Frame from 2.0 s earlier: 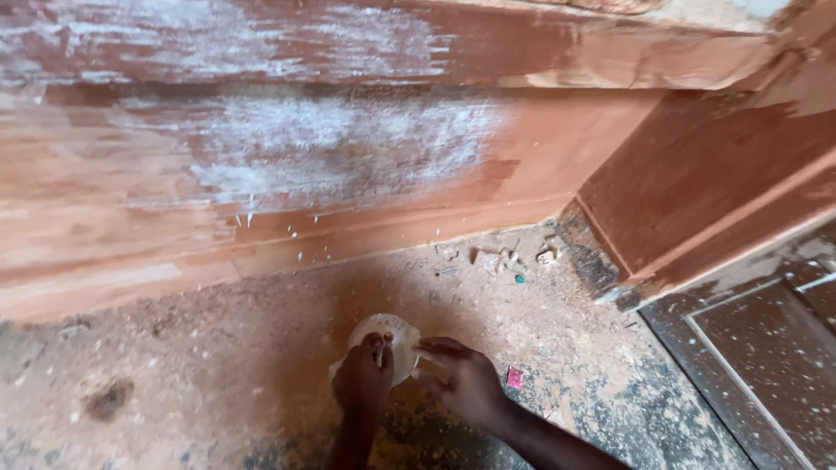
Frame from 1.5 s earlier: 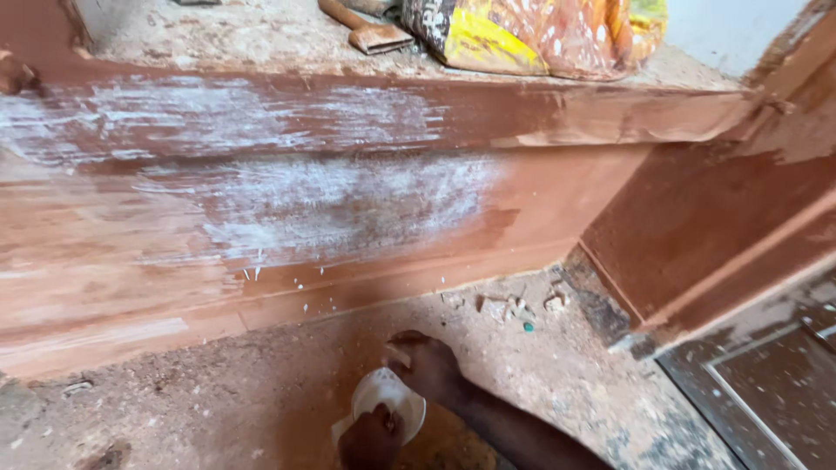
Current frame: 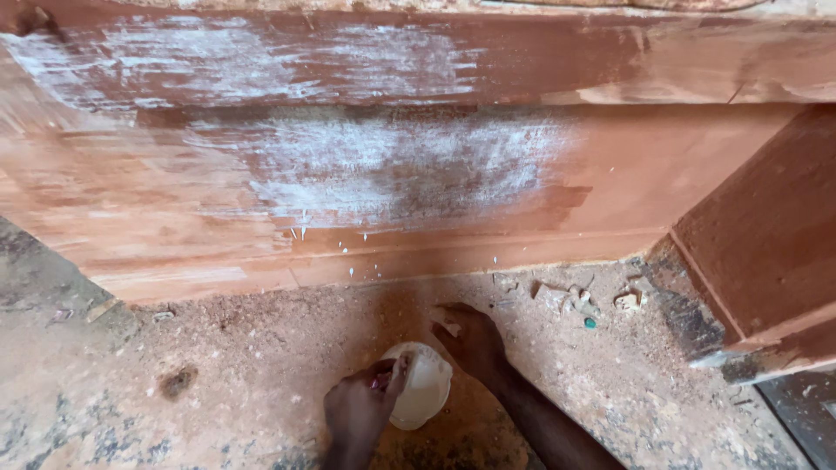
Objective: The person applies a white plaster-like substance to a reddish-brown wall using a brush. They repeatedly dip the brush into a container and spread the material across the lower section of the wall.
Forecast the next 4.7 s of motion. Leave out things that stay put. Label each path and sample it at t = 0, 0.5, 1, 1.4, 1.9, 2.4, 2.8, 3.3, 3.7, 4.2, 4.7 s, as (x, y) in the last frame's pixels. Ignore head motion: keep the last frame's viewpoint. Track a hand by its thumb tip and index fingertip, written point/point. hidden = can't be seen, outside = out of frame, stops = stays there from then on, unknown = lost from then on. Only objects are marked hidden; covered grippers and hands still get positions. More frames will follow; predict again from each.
paintbrush with red handle: (396, 369) (387, 378) (387, 375) (390, 385) (372, 371) (239, 263) (398, 237) (363, 244) (246, 271) (379, 249) (331, 254)
left hand: (404, 362)/(394, 361) (391, 369)/(382, 369) (392, 375)/(380, 369) (395, 382)/(387, 371) (358, 376)/(353, 369) (242, 286)/(228, 278) (400, 250)/(396, 238) (352, 244)/(360, 234) (246, 277)/(240, 271) (379, 255)/(381, 241) (317, 256)/(321, 244)
right hand: (433, 326)/(433, 306) (425, 330)/(427, 311) (420, 327)/(431, 281) (428, 325)/(438, 282) (432, 312)/(442, 270) (430, 281)/(442, 245) (448, 261)/(460, 229) (447, 257)/(458, 225) (445, 268)/(457, 232) (431, 284)/(433, 228) (424, 290)/(424, 235)

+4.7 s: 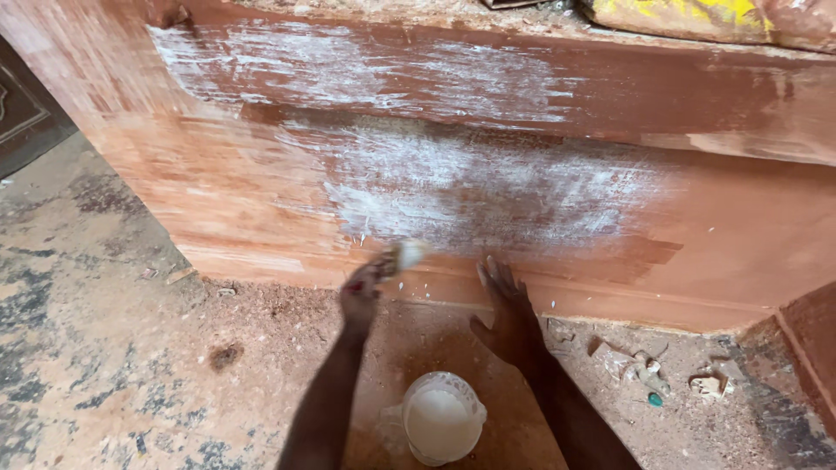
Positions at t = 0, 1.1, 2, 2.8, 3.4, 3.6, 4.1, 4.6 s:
paintbrush with red handle: (385, 265) (431, 273) (432, 269) (296, 245) (478, 276) (436, 241) (287, 227) (502, 238)
left hand: (372, 264)/(377, 253) (430, 273)/(441, 267) (438, 277)/(436, 263) (305, 261)/(298, 250) (478, 265)/(488, 250) (423, 251)/(432, 238) (299, 236)/(287, 223) (486, 253)/(494, 235)
right hand: (472, 321)/(482, 264) (481, 308)/(499, 258) (478, 308)/(498, 257) (469, 313)/(490, 258) (465, 295)/(489, 241) (474, 297)/(499, 241) (479, 300)/(504, 245) (522, 294)/(555, 249)

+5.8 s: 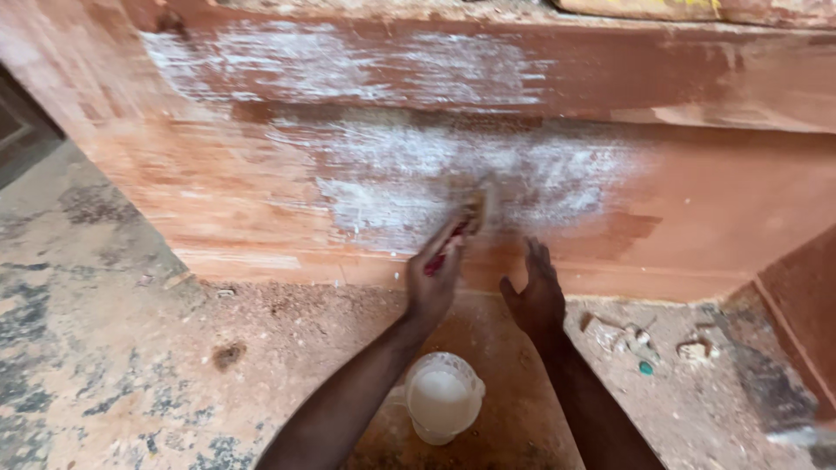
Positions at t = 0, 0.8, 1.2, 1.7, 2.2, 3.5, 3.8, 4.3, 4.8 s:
paintbrush with red handle: (460, 231) (417, 388) (438, 383) (434, 382) (427, 380) (430, 391) stops
left hand: (461, 243)/(456, 217) (415, 379)/(412, 383) (450, 380)/(438, 386) (442, 381)/(435, 378) (430, 383)/(421, 375) (437, 395)/(431, 388) (436, 398)/(433, 389) stops
right hand: (503, 280)/(528, 238) (490, 305)/(511, 265) (495, 309)/(515, 268) (498, 306)/(518, 265) (486, 303)/(503, 262) (486, 300)/(507, 258) (483, 300)/(502, 256) stops

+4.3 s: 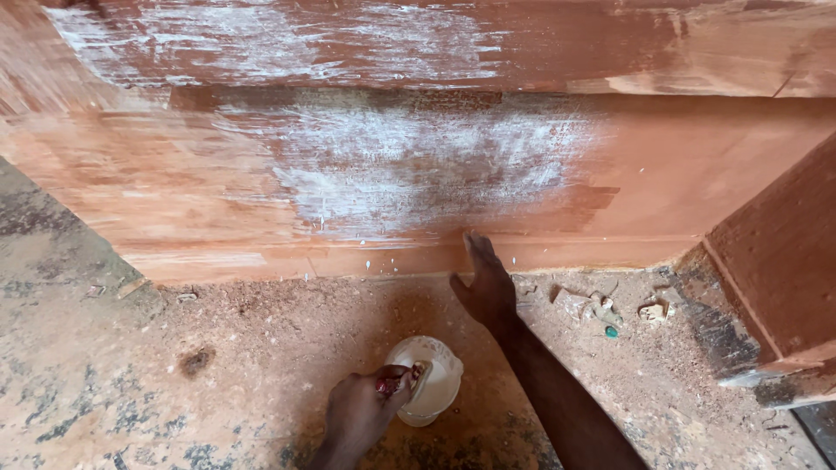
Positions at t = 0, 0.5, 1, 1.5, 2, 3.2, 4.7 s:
paintbrush with red handle: (409, 376) (408, 378) (375, 310) (392, 195) (481, 202) (390, 187) (397, 178)
left hand: (409, 381)/(406, 375) (410, 384)/(405, 376) (366, 329)/(359, 306) (403, 228)/(388, 213) (486, 228)/(476, 207) (408, 202)/(385, 188) (410, 192)/(394, 174)
right hand: (453, 276)/(469, 233) (451, 277)/(467, 233) (466, 253)/(487, 209) (488, 222)/(514, 179) (506, 205)/(533, 157) (479, 224)/(501, 163) (475, 221)/(498, 164)

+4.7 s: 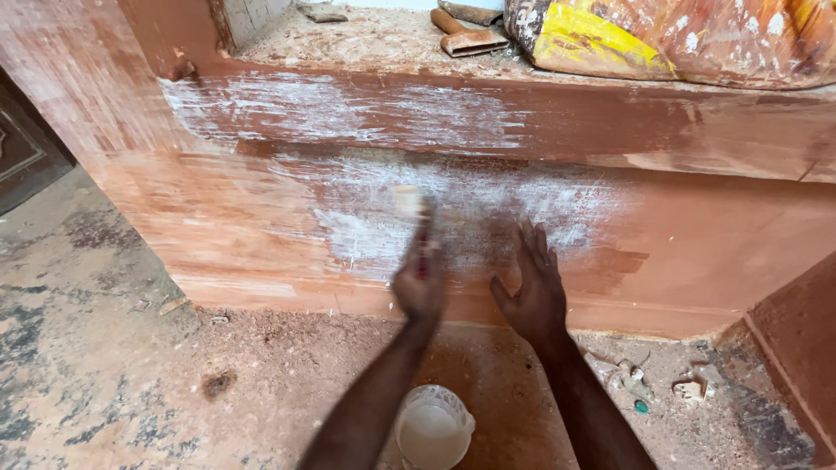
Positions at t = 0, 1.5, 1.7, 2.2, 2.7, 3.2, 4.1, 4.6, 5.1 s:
paintbrush with red handle: (423, 230) (487, 209) (488, 196) (239, 191) (440, 221) (372, 231) (502, 285) (338, 262) (393, 269)
left hand: (434, 243)/(421, 225) (495, 218)/(485, 198) (485, 201)/(486, 191) (250, 198)/(234, 186) (446, 241)/(435, 222) (360, 248)/(356, 233) (493, 290)/(495, 277) (328, 269)/(326, 260) (393, 286)/(392, 271)
right hand: (493, 276)/(518, 225) (513, 272)/(547, 221) (524, 272)/(557, 222) (508, 273)/(538, 224) (506, 273)/(538, 222) (507, 276)/(536, 228) (506, 278)/(535, 232) (504, 284)/(530, 239) (494, 288)/(519, 242)

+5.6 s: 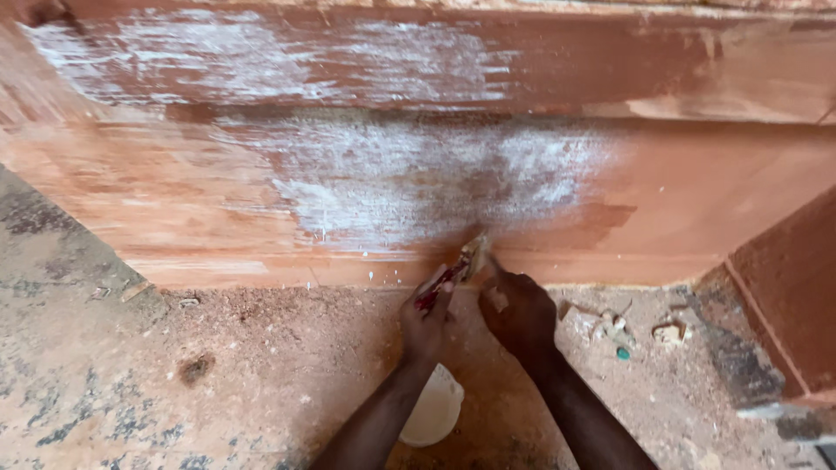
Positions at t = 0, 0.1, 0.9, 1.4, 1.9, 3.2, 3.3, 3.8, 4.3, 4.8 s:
paintbrush with red handle: (453, 272) (446, 292) (419, 401) (420, 412) (454, 391) (440, 364) (443, 358) (465, 347) (559, 268) (567, 243)
left hand: (449, 286)/(444, 267) (441, 313)/(432, 287) (393, 355)/(369, 306) (394, 360)/(371, 313) (398, 369)/(379, 322) (397, 373)/(378, 329) (399, 375)/(380, 329) (393, 371)/(371, 325) (400, 376)/(385, 330) (437, 370)/(420, 322)
right hand: (480, 297)/(490, 258) (463, 323)/(465, 290) (410, 396)/(419, 392) (416, 415)/(418, 406) (459, 396)/(452, 377) (440, 355)/(454, 360) (442, 348)/(457, 354) (477, 327)/(484, 336) (611, 288)/(597, 284) (599, 289)/(585, 263)

